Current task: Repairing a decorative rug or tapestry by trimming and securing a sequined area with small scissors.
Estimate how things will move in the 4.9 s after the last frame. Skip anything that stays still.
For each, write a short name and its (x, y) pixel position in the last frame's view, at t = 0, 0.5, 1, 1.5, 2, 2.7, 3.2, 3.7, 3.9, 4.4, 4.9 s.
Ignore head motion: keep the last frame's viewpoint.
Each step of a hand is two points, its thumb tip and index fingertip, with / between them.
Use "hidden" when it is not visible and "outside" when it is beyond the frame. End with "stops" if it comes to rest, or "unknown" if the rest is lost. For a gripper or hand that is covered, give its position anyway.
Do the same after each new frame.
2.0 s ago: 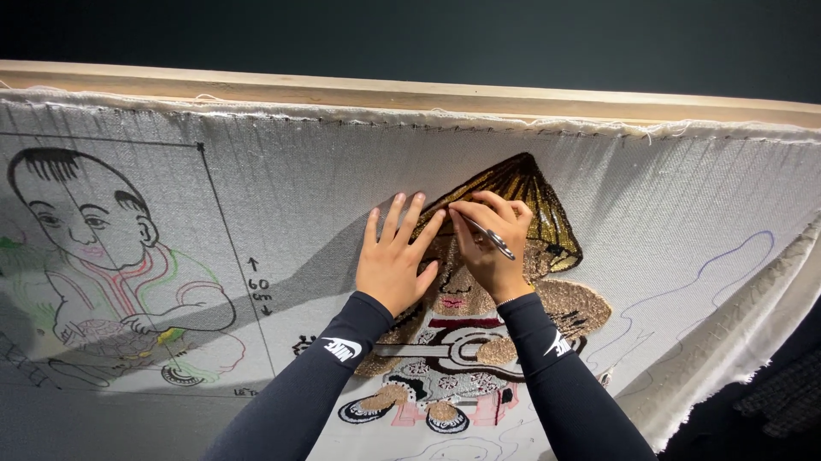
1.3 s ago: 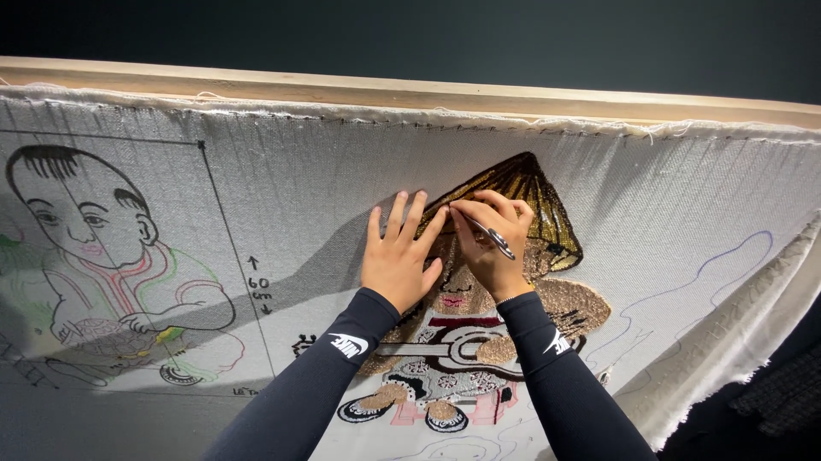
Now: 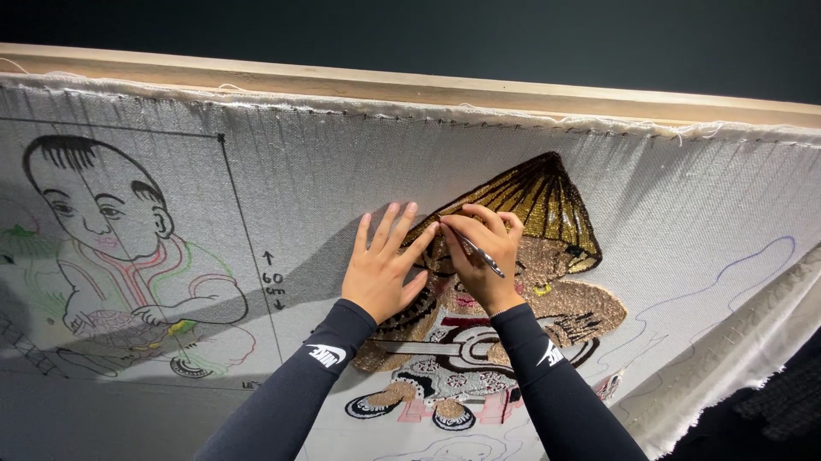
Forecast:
left hand: (425, 274)/(434, 223) (424, 268)/(432, 214) (426, 269)/(431, 217) (426, 269)/(434, 217) (425, 271)/(434, 217) (426, 268)/(434, 216) (425, 269)/(431, 216) (427, 268)/(422, 211) (428, 269)/(423, 212) (426, 275)/(435, 220) (430, 273)/(433, 221)

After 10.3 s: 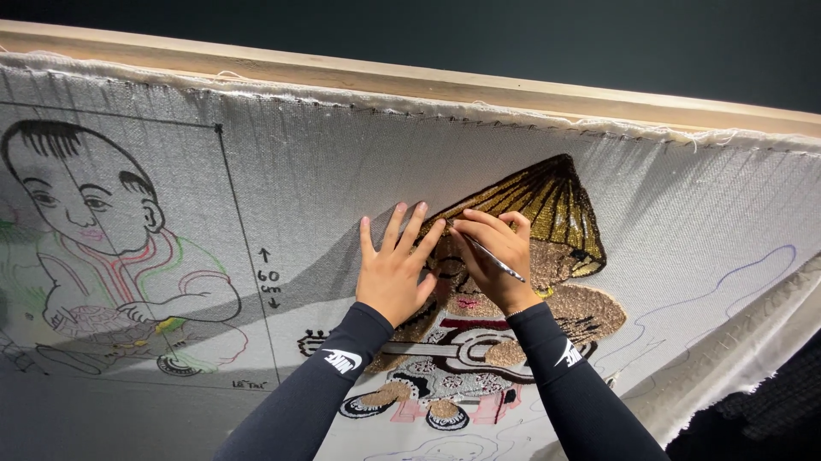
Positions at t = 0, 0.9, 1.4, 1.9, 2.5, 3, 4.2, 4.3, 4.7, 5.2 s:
small silver scissors: (493, 259) (494, 258) (495, 261) (485, 257) (512, 269) (558, 267) (540, 267) (541, 268) (562, 272) (599, 258)
left hand: (431, 275)/(441, 220) (432, 274)/(443, 221) (431, 276)/(440, 222) (432, 273)/(440, 223) (432, 265)/(426, 228) (455, 235)/(448, 228) (490, 294)/(488, 276) (488, 294)/(487, 283) (502, 295)/(490, 293) (517, 290)/(517, 246)
right hand: (455, 234)/(458, 226) (454, 233)/(457, 224) (454, 236)/(458, 228) (449, 232)/(453, 223) (474, 253)/(475, 242) (509, 253)/(500, 249) (499, 273)/(494, 276) (501, 276)/(496, 279) (524, 285)/(518, 278) (560, 239)/(562, 229)

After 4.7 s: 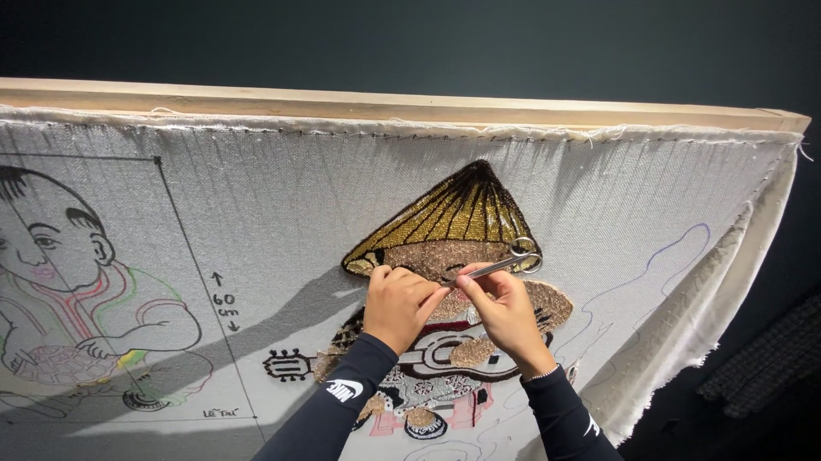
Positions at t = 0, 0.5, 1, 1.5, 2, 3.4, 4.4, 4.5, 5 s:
small silver scissors: (495, 266) (522, 250) (513, 245) (515, 247) (513, 244) (550, 273) (502, 284) (497, 281) (466, 273)
left hand: (444, 292)/(435, 292) (457, 286)/(452, 246) (461, 279)/(459, 236) (460, 268)/(466, 219) (460, 266)/(465, 216) (460, 286)/(458, 232) (430, 301)/(418, 248) (429, 301)/(419, 248) (415, 292)/(406, 240)
right hand: (463, 281)/(458, 276) (487, 236)/(488, 227) (480, 231)/(481, 222) (481, 229)/(483, 221) (479, 228)/(480, 221) (518, 257)/(517, 249) (471, 270)/(472, 260) (467, 267)/(469, 256) (437, 260)/(437, 248)

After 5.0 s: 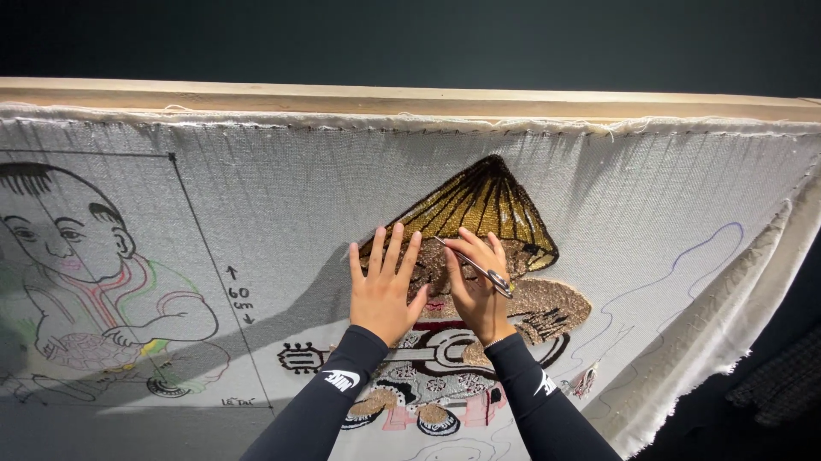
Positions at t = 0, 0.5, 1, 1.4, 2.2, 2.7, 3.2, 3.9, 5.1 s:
small silver scissors: (478, 268) (465, 261) (460, 258) (463, 257) (466, 258) (467, 258) (471, 259) (474, 260) (477, 265)
right hand: (448, 254)/(448, 242) (436, 244)/(436, 236) (432, 242)/(431, 233) (435, 242)/(434, 234) (438, 242)/(438, 234) (439, 242)/(439, 234) stops

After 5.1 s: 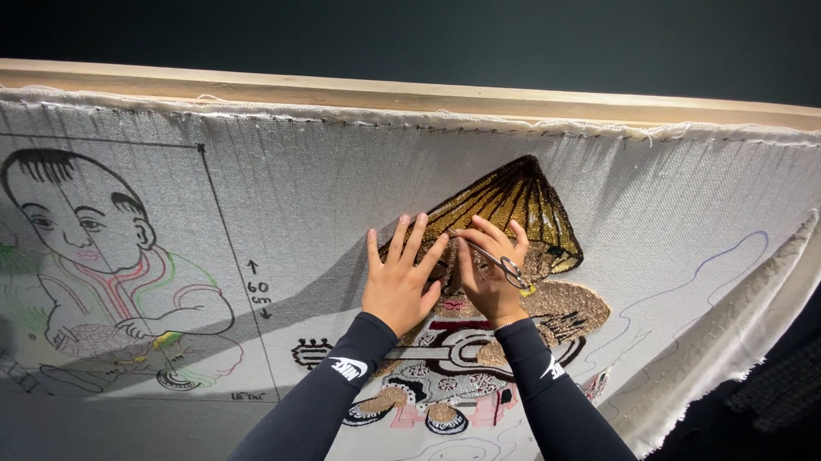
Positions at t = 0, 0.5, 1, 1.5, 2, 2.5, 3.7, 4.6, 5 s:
small silver scissors: (494, 262) (493, 264) (464, 270) (459, 270) (449, 262) stops
left hand: (438, 284)/(445, 233) (432, 285)/(440, 236) (411, 291)/(421, 244) (410, 291)/(412, 244) (414, 284)/(401, 232) stops
right hand: (460, 241)/(459, 234) (459, 243)/(458, 234) (434, 253)/(433, 245) (428, 251)/(426, 242) (419, 246)/(418, 237) (423, 242)/(420, 234) stops

